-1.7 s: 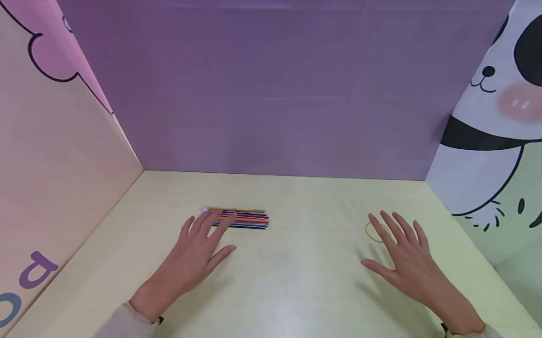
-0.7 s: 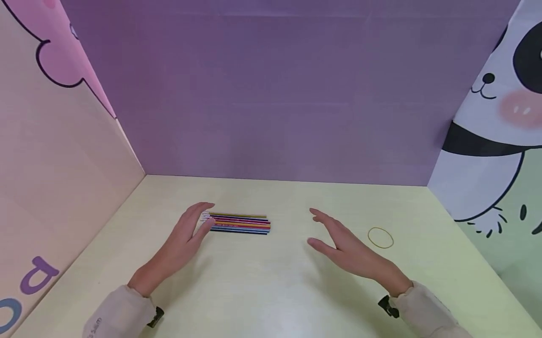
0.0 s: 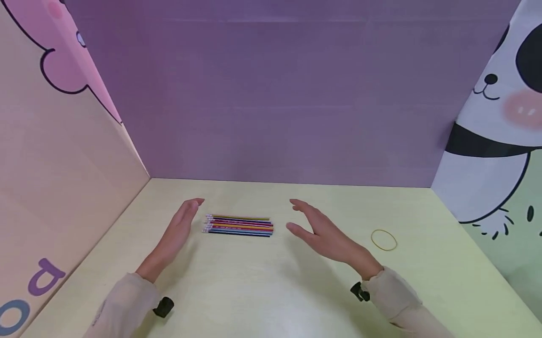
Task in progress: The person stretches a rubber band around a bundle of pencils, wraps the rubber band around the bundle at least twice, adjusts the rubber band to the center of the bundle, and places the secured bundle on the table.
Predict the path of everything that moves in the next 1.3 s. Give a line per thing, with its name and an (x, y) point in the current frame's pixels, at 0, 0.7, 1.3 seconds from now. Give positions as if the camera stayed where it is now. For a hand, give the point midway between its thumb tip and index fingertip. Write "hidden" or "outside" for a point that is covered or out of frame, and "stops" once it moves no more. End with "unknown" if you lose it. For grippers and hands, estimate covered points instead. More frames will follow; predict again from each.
right hand: (282, 211) (273, 199) unknown

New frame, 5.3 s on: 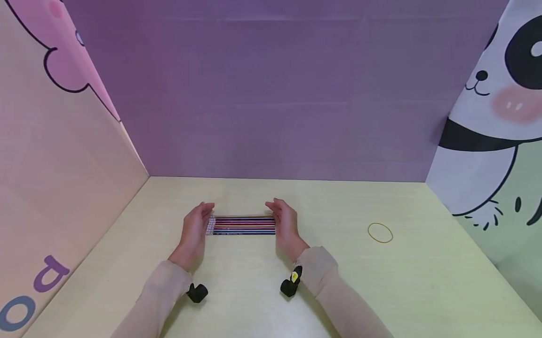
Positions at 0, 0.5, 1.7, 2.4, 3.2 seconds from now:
right hand: (266, 200) (260, 203) (259, 203) (261, 204) (254, 215)

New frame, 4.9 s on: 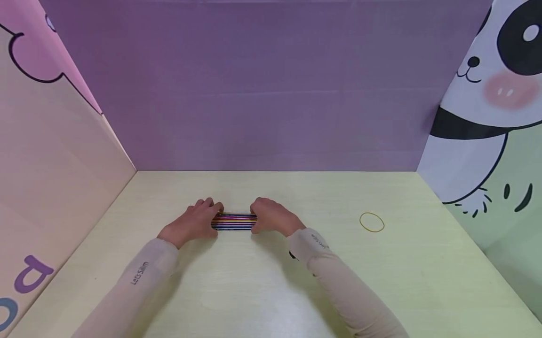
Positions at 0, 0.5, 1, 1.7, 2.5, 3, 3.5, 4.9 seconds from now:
bundle of colored pencils: (235, 222) (234, 220) (235, 221) (236, 222) (238, 219) (248, 219) (258, 221) (288, 233)
left hand: (212, 220) (212, 219) (211, 219) (212, 223) (214, 225) (224, 222) (232, 226) (261, 238)
right hand: (248, 224) (248, 224) (248, 223) (248, 224) (251, 220) (262, 222) (272, 225) (306, 241)

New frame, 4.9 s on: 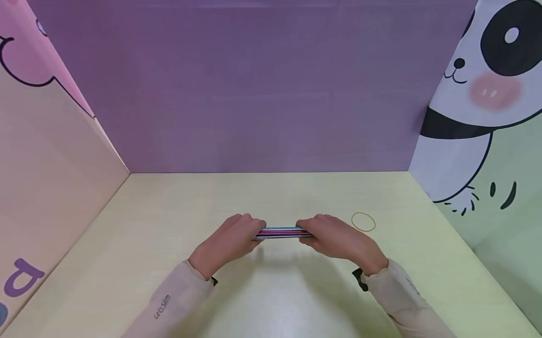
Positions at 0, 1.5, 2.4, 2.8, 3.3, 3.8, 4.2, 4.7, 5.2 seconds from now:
bundle of colored pencils: (279, 233) (284, 242) (286, 246) (286, 242) (288, 240) (283, 238) (281, 235) (272, 236) (264, 240)
left hand: (253, 239) (277, 253) (278, 258) (282, 252) (292, 250) (287, 249) (284, 241) (270, 239) (267, 238)
right hand: (297, 241) (282, 242) (278, 205) (281, 204) (286, 204) (283, 203) (276, 202) (273, 200) (270, 206)

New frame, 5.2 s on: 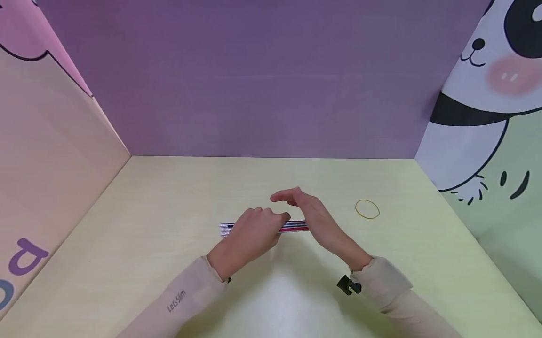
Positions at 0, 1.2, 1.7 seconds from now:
left hand: (271, 224) (269, 217) (266, 213)
right hand: (275, 193) (293, 174) (276, 186)

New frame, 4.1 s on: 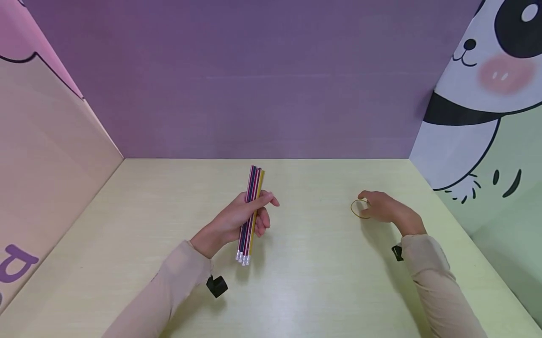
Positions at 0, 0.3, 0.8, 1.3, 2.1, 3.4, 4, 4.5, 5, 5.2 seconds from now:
bundle of colored pencils: (250, 215) (255, 219) (257, 221) (257, 222) (258, 223) (260, 225) (260, 226) (261, 228) stops
yellow rubber band: (362, 209) (362, 209) (363, 211) (362, 209) (363, 195) (362, 184) (352, 182) (337, 180) (318, 182) (309, 183)
left hand: (268, 200) (273, 204) (276, 207) (276, 208) (277, 210) (279, 213) (280, 214) (281, 215) (283, 218) (284, 220)
right hand: (350, 205) (358, 204) (362, 209) (362, 201) (353, 181) (347, 179) (339, 183) (321, 183) (306, 181) (297, 184)

